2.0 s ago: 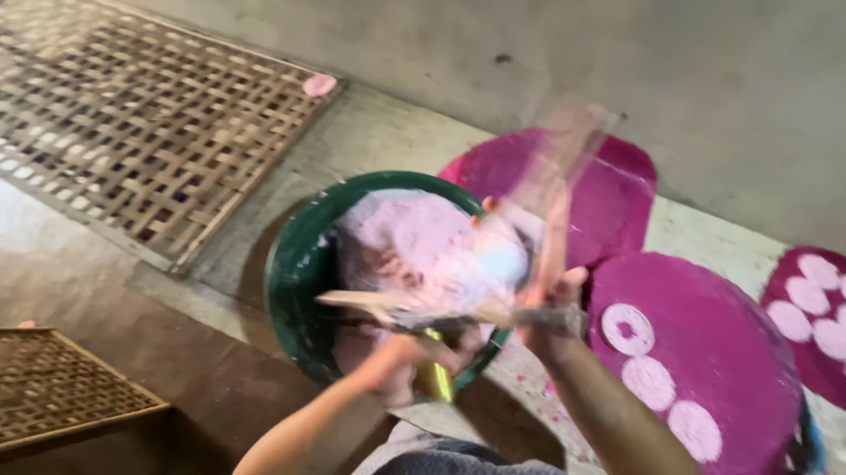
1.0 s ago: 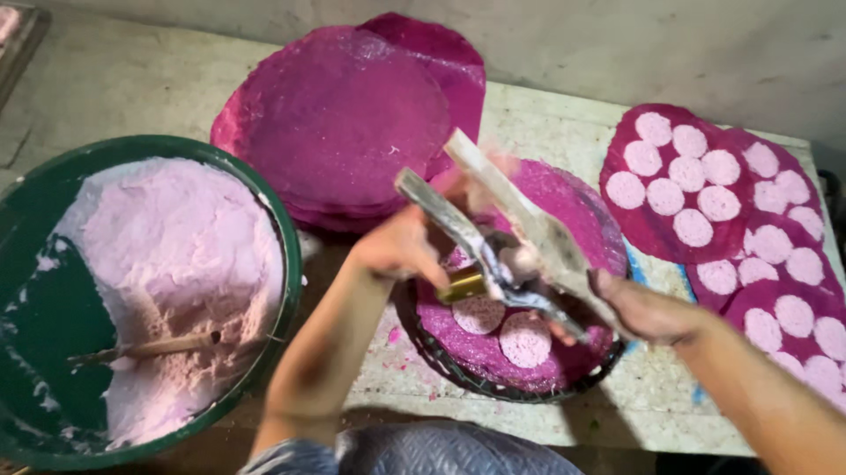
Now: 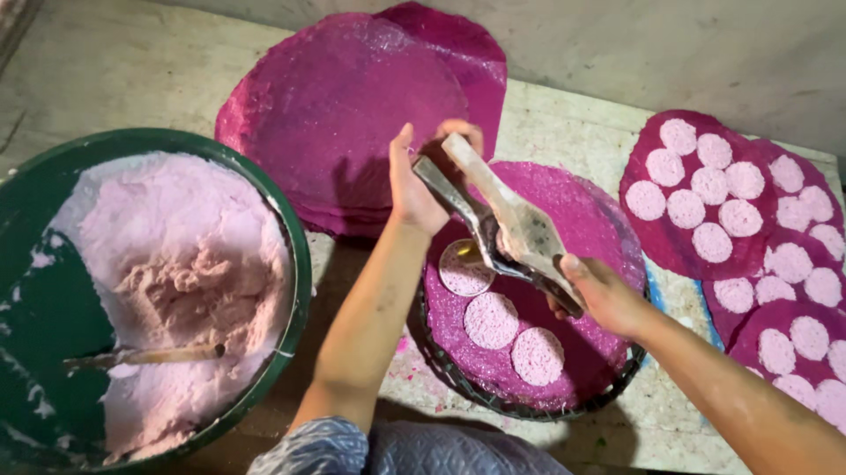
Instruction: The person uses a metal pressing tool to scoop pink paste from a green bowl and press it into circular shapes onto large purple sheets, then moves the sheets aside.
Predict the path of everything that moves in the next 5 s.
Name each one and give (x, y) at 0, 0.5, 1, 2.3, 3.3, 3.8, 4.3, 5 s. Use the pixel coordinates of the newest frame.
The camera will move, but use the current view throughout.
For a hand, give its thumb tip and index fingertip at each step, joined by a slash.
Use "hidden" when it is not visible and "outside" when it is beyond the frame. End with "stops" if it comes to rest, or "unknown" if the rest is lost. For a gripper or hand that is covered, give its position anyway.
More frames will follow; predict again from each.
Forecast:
metal dough press with brass cylinder: (513, 237) (551, 242) (631, 297) (653, 328) (586, 275) (509, 198) (521, 196) (512, 193)
thin ring mold: (467, 268) (467, 268) (465, 268) (464, 272) (483, 224) stops
left hand: (412, 132)/(460, 140) (441, 284)/(442, 255) (462, 303)/(488, 280) (457, 308)/(457, 229) (501, 197)/(490, 160) (400, 110)/(430, 128) (427, 119)/(444, 135) (418, 120)/(435, 130)
right hand: (566, 259)/(554, 301) (609, 287)/(550, 293) (674, 369)/(589, 323) (683, 404)/(603, 350) (635, 330)/(565, 319) (551, 204)/(555, 252) (557, 201)/(571, 240) (549, 197)/(564, 238)

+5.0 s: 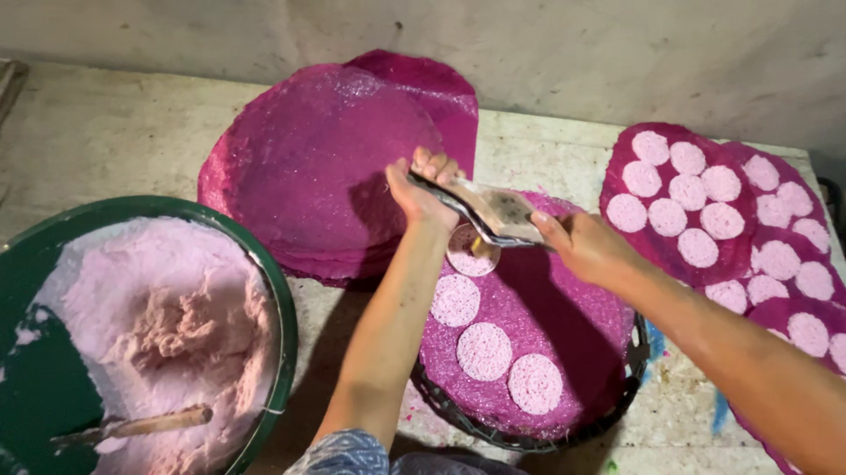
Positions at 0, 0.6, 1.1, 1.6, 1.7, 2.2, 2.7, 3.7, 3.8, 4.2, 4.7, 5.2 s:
metal dough press with brass cylinder: (498, 218) (485, 211) (658, 282) (745, 373) (744, 376) (722, 387) (714, 375) (704, 383) (707, 385) (718, 383) (643, 327) outside
thin ring mold: (473, 249) (473, 249) (473, 245) (538, 300) (535, 298) (535, 298) (533, 297) (536, 297) (535, 298) (530, 304) stops
left hand: (400, 156)/(418, 165) (376, 158)/(408, 145) (484, 279)/(450, 203) (553, 332)/(550, 258) (524, 297)/(530, 266) (479, 302)/(489, 264) (513, 324)/(514, 310) (529, 316)/(549, 294) (524, 315)/(544, 295) (416, 291)/(385, 262) (423, 325)/(399, 320) outside
right hand: (535, 219)/(556, 257) (530, 232)/(529, 256) (703, 339)/(633, 334) (780, 455)/(691, 404) (779, 463)/(690, 407) (751, 463)/(674, 411) (739, 448)/(661, 409) (729, 445)/(651, 415) (733, 448)/(655, 415) (739, 446)/(661, 414) (665, 392)/(601, 370) outside

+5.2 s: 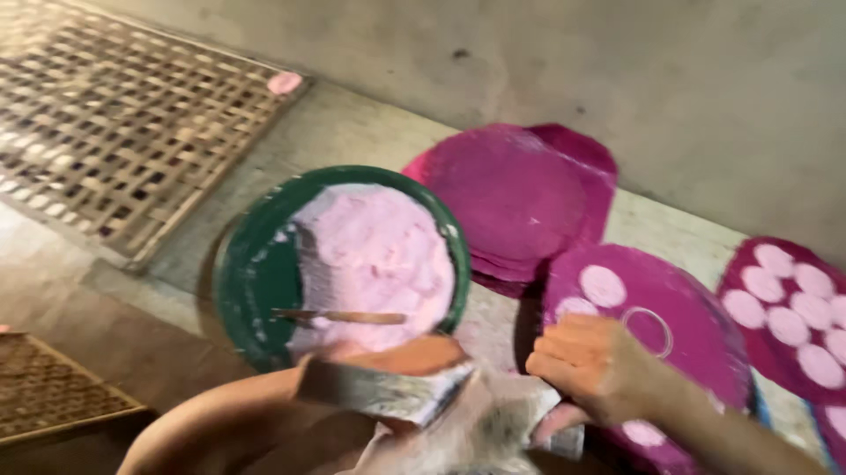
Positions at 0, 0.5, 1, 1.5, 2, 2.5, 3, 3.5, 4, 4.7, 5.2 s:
metal dough press with brass cylinder: (456, 402) (362, 394) (343, 302) (333, 284) (325, 286) (330, 286) (245, 249) (239, 238) (244, 236) stops
wooden-handled spatula: (340, 317) (340, 317) (340, 317) (340, 317) (340, 317) (340, 317) (339, 309) (353, 301) (345, 304) (459, 217) (402, 219)
left hand: (424, 426)/(468, 412) (362, 365)/(374, 356) (325, 336)/(368, 318) (350, 320)/(359, 311) (337, 320)/(342, 304) (339, 322)/(347, 307) (277, 264)/(267, 237) (270, 237)/(248, 208) (270, 238)/(257, 210) (279, 242)/(268, 212) (277, 239)/(259, 209)
right hand: (532, 439)/(540, 369) (440, 402)/(462, 403) (460, 251)/(456, 240) (407, 289)/(404, 261) (454, 270)/(437, 250) (446, 280)/(378, 278) (403, 310)/(397, 288) (385, 335)/(354, 302) (378, 347)/(343, 297) (481, 242)/(474, 210) (422, 232)/(410, 213)

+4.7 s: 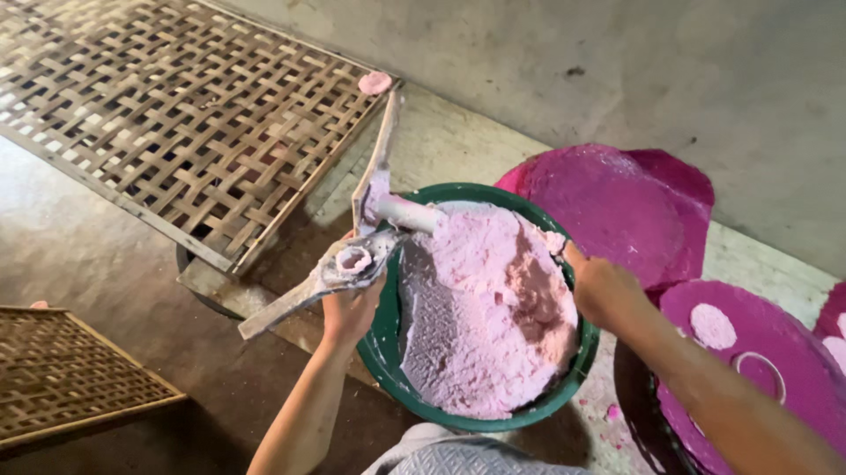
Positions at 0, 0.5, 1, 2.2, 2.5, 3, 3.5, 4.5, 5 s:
metal dough press with brass cylinder: (356, 260) (352, 260) (337, 250) (451, 275) (422, 277) (410, 271) (422, 269) (375, 194) (603, 368)
wooden-handled spatula: (562, 251) (497, 247) (447, 285) (495, 281) (514, 286) (507, 268) (487, 275) (464, 322) (422, 362)
left hand: (381, 268)/(370, 235) (382, 265)/(365, 233) (364, 255)/(343, 225) (464, 296)/(464, 248) (446, 284)/(426, 227) (427, 277)/(400, 220) (423, 273)/(421, 228) (392, 210)/(380, 181) (571, 405)/(583, 359)
right hand: (582, 277)/(571, 242) (517, 261)/(502, 240) (490, 308)/(471, 292) (533, 312)/(520, 296) (592, 315)/(560, 284) (602, 307)/(562, 275) (538, 300)/(519, 280) (495, 349)/(482, 324) (788, 342)/(698, 262)

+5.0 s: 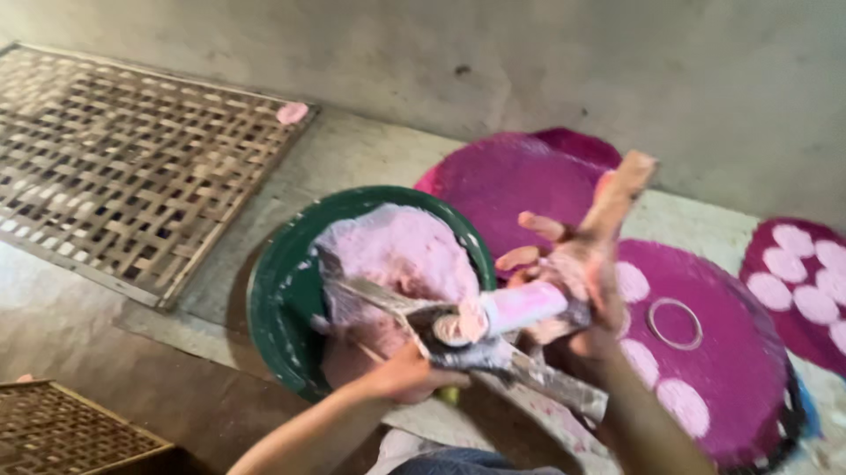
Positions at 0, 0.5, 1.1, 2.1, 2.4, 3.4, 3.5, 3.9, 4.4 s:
metal dough press with brass cylinder: (482, 330) (648, 441) outside (751, 326) (727, 318) (699, 304) (702, 313) (712, 305) (724, 313)
thin ring mold: (675, 323) (675, 323) (698, 344) (673, 337) stops
left hand: (472, 372)/(483, 328) (644, 472)/(645, 446) (663, 358)/(679, 347) (661, 258)/(671, 243) (624, 244)/(642, 238) (610, 226)/(628, 232) (610, 231)/(627, 237) (623, 227)/(642, 232) (638, 225)/(663, 229)
right hand: (607, 272)/(545, 216) outside/(732, 413) outside (831, 354)/(785, 381) (782, 331)/(769, 383) (748, 326)/(747, 369) (749, 332)/(747, 377) (765, 325)/(767, 374) (790, 354)/(737, 373)

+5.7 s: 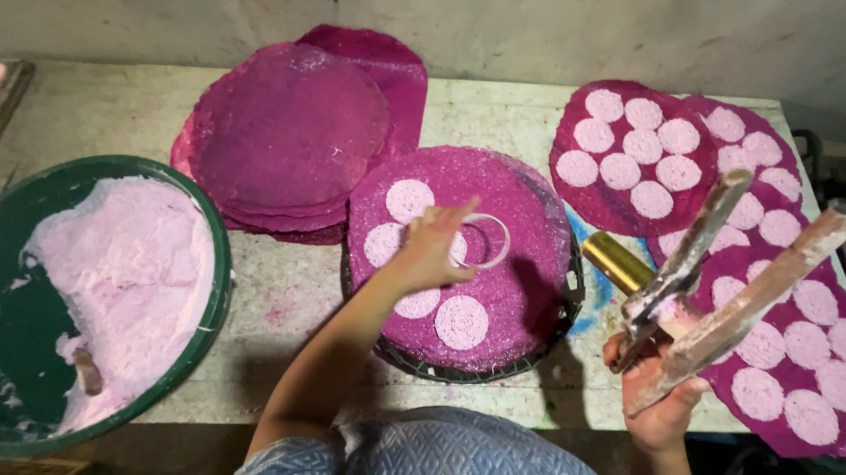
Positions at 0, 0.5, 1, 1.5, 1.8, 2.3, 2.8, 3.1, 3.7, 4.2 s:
metal dough press with brass cylinder: (668, 314) (638, 300) (513, 247) (515, 242) (500, 233) (517, 241) (504, 227) (528, 230) (647, 284) (681, 303)
thin ring mold: (480, 241) (487, 267) (487, 269) stops
left hand: (477, 280)/(477, 200) (468, 286)/(477, 262) (403, 165)/(425, 186) (422, 177)/(437, 190) (403, 155)/(420, 174) (424, 170)/(440, 184) (415, 144)/(437, 160) (447, 241)/(466, 234) (462, 281)/(482, 254) (496, 304)/(486, 224)
right hand: (712, 394)/(642, 318) (680, 369)/(613, 333) (562, 247)/(581, 304) (554, 249)/(574, 290) (535, 245)/(546, 267) (554, 245)/(571, 276) (546, 239)/(545, 259) (591, 266)/(557, 270) (681, 333)/(613, 328) (703, 358)/(633, 340)

